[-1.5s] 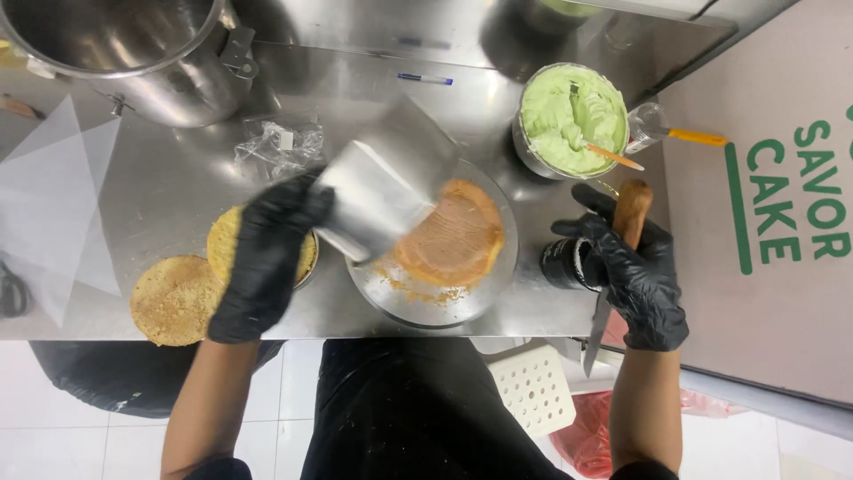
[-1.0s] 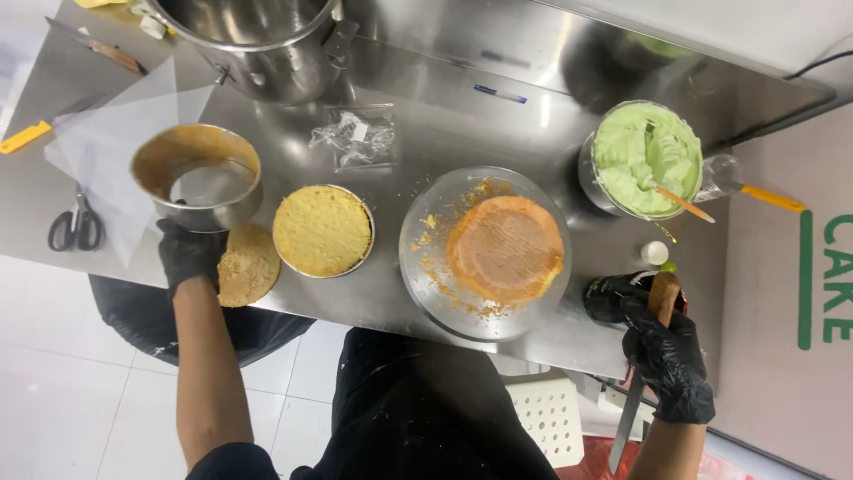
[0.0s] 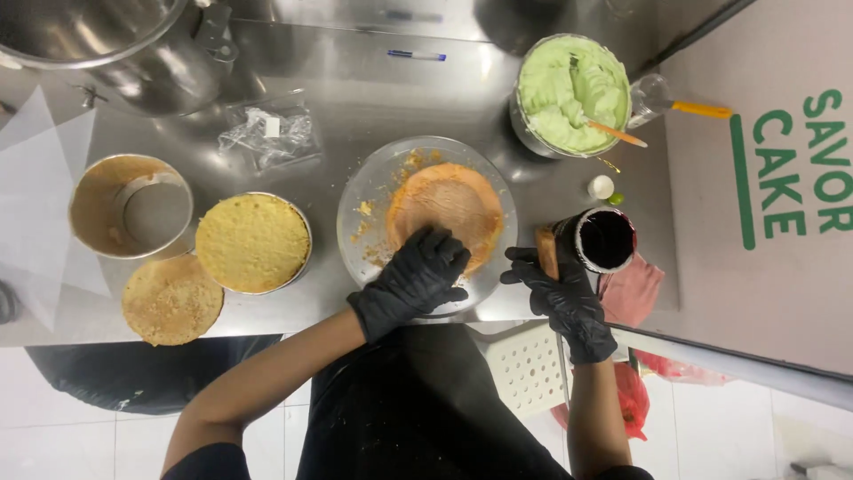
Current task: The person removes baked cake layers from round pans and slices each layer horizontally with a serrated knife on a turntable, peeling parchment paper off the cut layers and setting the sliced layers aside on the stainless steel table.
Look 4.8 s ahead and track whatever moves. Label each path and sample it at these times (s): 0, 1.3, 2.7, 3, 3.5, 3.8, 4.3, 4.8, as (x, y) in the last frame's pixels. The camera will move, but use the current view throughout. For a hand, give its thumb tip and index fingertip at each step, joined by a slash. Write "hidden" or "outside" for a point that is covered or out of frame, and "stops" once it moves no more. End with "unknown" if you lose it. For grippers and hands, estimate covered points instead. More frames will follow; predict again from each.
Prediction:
serrated knife with wooden handle: (552, 287) (474, 297) (561, 332) (573, 335) (606, 340) (612, 360) (600, 319) (465, 274)
round parchment liner: (446, 211) (452, 211) (101, 201) (140, 205) stops
round sponge cake: (445, 217) (454, 221) (430, 225) (430, 225) (447, 220) (446, 210) (410, 154) (386, 155)
left hand: (464, 289)/(467, 255) (449, 206)/(452, 205) (16, 221)/(20, 224) (59, 217)/(50, 215) (445, 265)/(445, 196) (462, 271)/(478, 196) (414, 146)/(417, 131) (372, 137)/(382, 136)
right hand: (525, 274)/(518, 255) (452, 290)/(468, 237) (540, 312)/(528, 301) (557, 316)/(548, 306) (603, 341)/(605, 320) (627, 375)/(622, 351) (628, 407)/(615, 358) (453, 344)/(450, 309)

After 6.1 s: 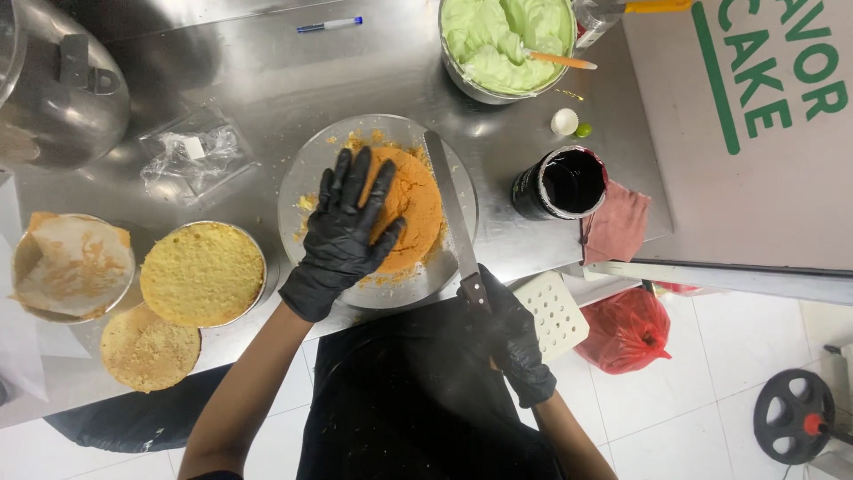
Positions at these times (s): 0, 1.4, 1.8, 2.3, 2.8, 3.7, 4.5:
serrated knife with wooden handle: (462, 253) (465, 281) (486, 297) (484, 304) (493, 291) (473, 309) (462, 281)
left hand: (383, 212)/(373, 156) (431, 216)/(407, 164) (409, 267)/(412, 193) (431, 250)/(410, 188) (437, 247)/(399, 182) (423, 256)/(381, 190) (418, 254)/(364, 193)
right hand: (495, 296)/(482, 270) (486, 345)/(486, 309) (515, 350)/(509, 309) (552, 344)/(512, 320) (533, 355)/(522, 313) (528, 360)/(498, 322) (518, 329)/(492, 299)

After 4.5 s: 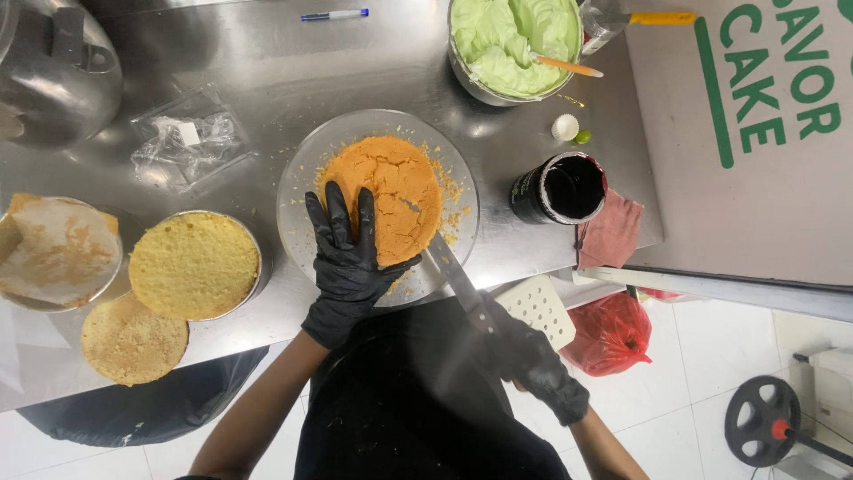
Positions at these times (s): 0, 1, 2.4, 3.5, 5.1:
serrated knife with wooden handle: (461, 287) (467, 315) (471, 313) (433, 288) (469, 305)
left hand: (420, 258)/(370, 194) (411, 261)/(325, 197) (387, 266)/(296, 196) (370, 290)/(291, 231) (427, 266)/(416, 193)
right hand: (516, 337)/(490, 306) (519, 353)/(491, 332) (524, 352)/(491, 332) (495, 334)/(466, 307) (519, 441)/(505, 400)

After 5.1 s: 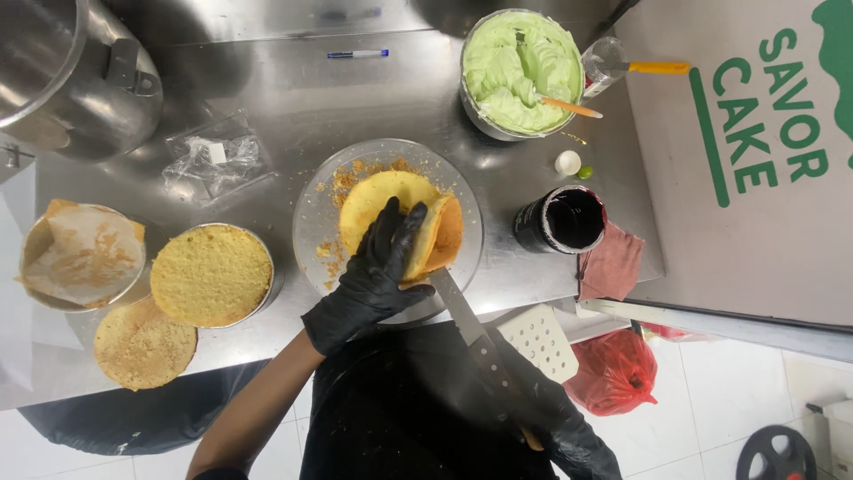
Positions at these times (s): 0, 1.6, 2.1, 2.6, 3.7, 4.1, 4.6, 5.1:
serrated knife with wooden handle: (469, 327) hidden hidden (472, 207) (453, 275) (450, 271) (446, 294) (448, 309)
thin browned cake crust: (437, 236) (193, 273) outside hidden hidden hidden hidden hidden
round metal turntable: (388, 232) (388, 232) (388, 232) (388, 232) (388, 232) (371, 232) stops
left hand: (430, 284)/(421, 216) (178, 299)/(176, 245) outside (86, 425)/(13, 448) (426, 263)/(428, 200) (427, 257)/(421, 194) (430, 243)/(415, 186) (430, 231)/(400, 178)

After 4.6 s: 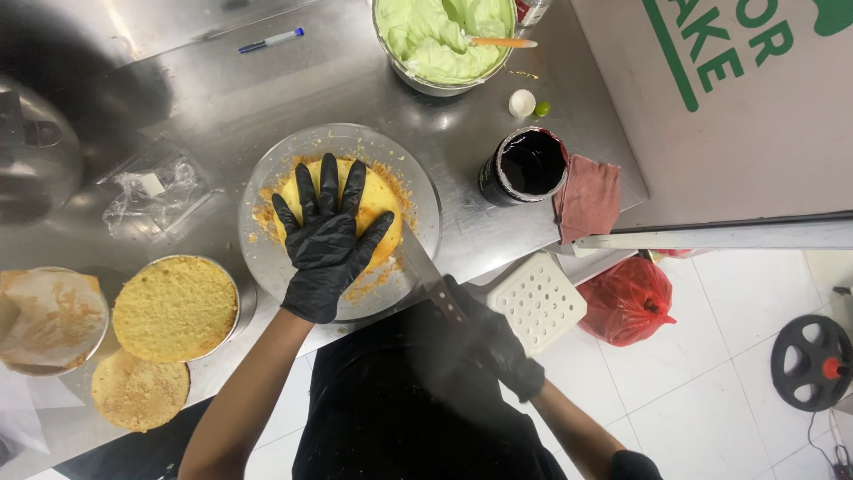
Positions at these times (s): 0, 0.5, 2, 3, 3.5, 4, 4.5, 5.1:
serrated knife with wooden handle: (424, 271) (422, 287) (423, 272) (426, 289) (439, 292) (437, 284) (421, 271) (389, 281)
round sponge cake: (341, 217) (341, 217) (341, 208) (345, 210) (349, 215) (349, 216) (362, 223) (362, 223)
round metal turntable: (339, 221) (340, 223) (349, 217) (347, 217) (351, 218) (350, 219) (355, 227) (355, 227)
left hand: (389, 223)/(359, 169) (387, 211)/(342, 163) (314, 198)/(257, 164) (303, 219)/(269, 200) (303, 224)/(265, 206) (309, 237)/(270, 218) (292, 287)/(271, 263) (320, 206)/(323, 198)
right hand: (472, 297)/(449, 284) (472, 334)/(441, 287) (482, 312)/(453, 283) (516, 357)/(450, 298) (499, 327)/(469, 299) (507, 319)/(465, 294) (460, 302)/(442, 270) (491, 332)/(451, 310)

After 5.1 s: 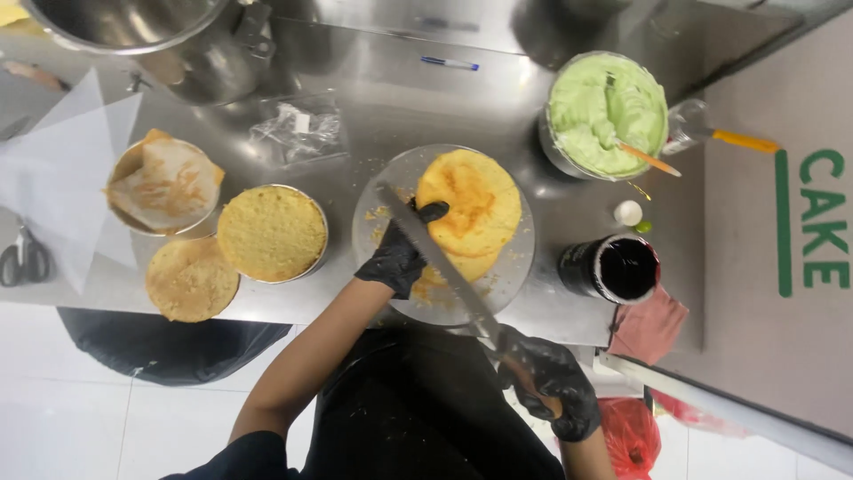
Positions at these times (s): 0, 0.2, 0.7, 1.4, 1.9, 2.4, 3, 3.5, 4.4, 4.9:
serrated knife with wooden handle: (467, 296) (525, 276) (517, 264) (515, 278) (512, 268) (501, 302) (485, 307) (494, 311) (496, 304) (492, 322)
round sponge cake: (460, 240) (460, 240) (460, 240) (455, 239) (446, 239) (446, 236) (448, 231) (443, 229) stops
sponge slice with browned patch: (468, 203) (397, 183) (146, 195) (191, 198) stops
left hand: (439, 207)/(439, 201) (364, 199)/(368, 181) (118, 205)/(119, 191) (486, 257)/(495, 193) (495, 267)/(498, 197) (500, 251)/(483, 187) (500, 236)/(468, 178) (483, 242)/(490, 189) (475, 225)/(467, 168) (471, 218)/(453, 170)
right hand: (542, 384)/(509, 348) (574, 373)/(544, 322) (549, 340)/(535, 297) (522, 354)/(529, 317) (529, 355)/(527, 307) (511, 363)/(513, 319) (494, 354)/(501, 320) (507, 359)/(511, 327) (536, 354)/(512, 319) (523, 354)/(506, 337)

